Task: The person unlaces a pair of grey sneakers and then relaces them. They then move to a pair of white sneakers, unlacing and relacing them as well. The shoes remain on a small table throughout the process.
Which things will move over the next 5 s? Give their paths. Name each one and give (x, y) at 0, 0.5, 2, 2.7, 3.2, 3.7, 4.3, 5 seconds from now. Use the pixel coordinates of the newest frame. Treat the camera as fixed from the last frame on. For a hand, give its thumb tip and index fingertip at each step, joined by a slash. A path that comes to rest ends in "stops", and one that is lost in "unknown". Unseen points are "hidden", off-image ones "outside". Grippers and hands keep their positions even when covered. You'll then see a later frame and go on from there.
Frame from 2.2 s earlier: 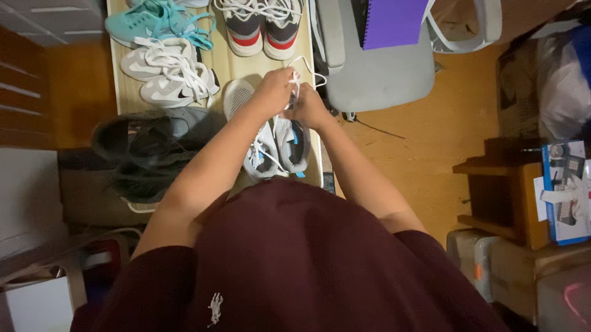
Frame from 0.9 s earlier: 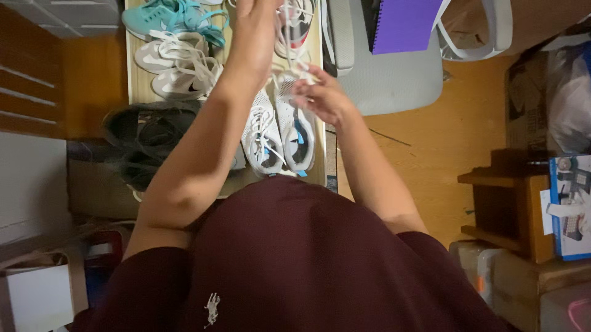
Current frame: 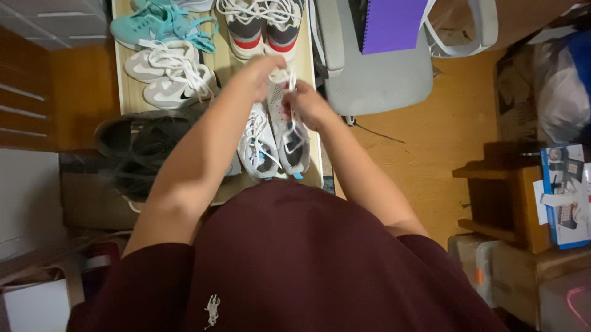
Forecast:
white shoelace: (287, 85) (283, 95) (266, 110) stops
white shoelace: (256, 136) (256, 136) (245, 153) (240, 128) (240, 143) (244, 140) (242, 148) (246, 142)
white mesh sneaker with blue tabs: (257, 136) (257, 136) (257, 136) (245, 134) (245, 132) (247, 135) stops
left hand: (282, 61)/(285, 63) (254, 89)/(250, 72) (258, 156)/(259, 150) (211, 100)/(172, 63) (248, 150)/(243, 138) (246, 142)/(242, 129) (164, 124)/(136, 106) (239, 149)/(239, 150)
right hand: (285, 94)/(281, 88) (300, 102)/(297, 85) (266, 77)/(268, 76) (257, 147)/(252, 138) (253, 146)/(250, 133) (259, 141)/(253, 121) (307, 84)/(314, 70) (264, 135)/(265, 132)

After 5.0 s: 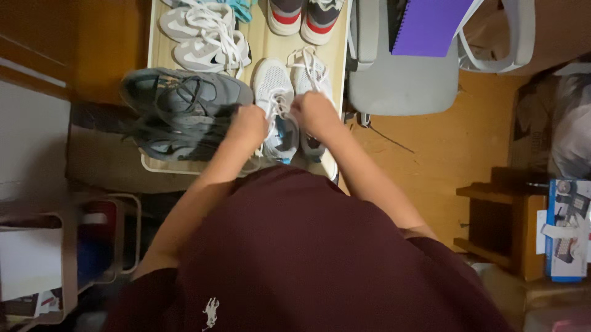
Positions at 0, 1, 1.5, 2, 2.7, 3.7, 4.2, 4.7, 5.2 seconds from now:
white shoelace: (278, 111) (280, 108) (286, 99) (283, 102) (272, 92) (283, 62) (282, 100) (283, 100) (281, 95)
left hand: (262, 122)/(262, 123) (277, 119)/(271, 117) (275, 118)/(269, 115) (276, 108)/(270, 106) (236, 67)/(235, 61) (277, 9)/outside (278, 118)/(274, 115) (277, 115)/(278, 111) (273, 106)/(270, 93)
right hand: (292, 110)/(293, 108) (277, 97)/(280, 92) (325, 52)/(328, 49) (296, 113)/(289, 97) (295, 117)/(296, 107) (296, 40)/outside (296, 116)/(298, 114) (291, 115)/(295, 111) (286, 106)/(294, 100)

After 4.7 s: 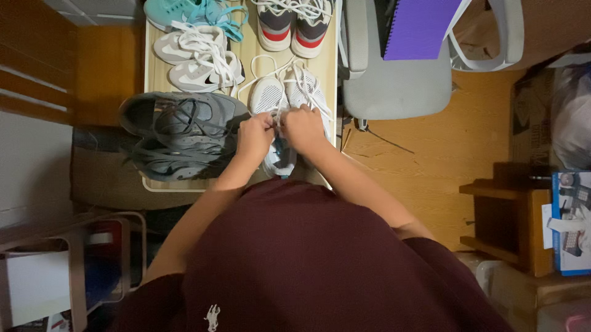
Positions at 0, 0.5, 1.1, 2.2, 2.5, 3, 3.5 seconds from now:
white shoelace: (276, 115) (274, 111) (274, 117) (278, 112) (268, 115) (272, 110) (261, 105)
left hand: (271, 130)/(272, 127) (267, 122)/(263, 110) (267, 123)/(262, 113) (219, 111)/(210, 111) (197, 112)/(189, 112) (184, 105)/(186, 101) (227, 98)/(228, 81)
right hand: (285, 129)/(288, 125) (280, 121)/(287, 115) (287, 122)/(290, 114) (333, 102)/(332, 98) (327, 110)/(331, 106) (355, 90)/(347, 93) (310, 89)/(306, 90)

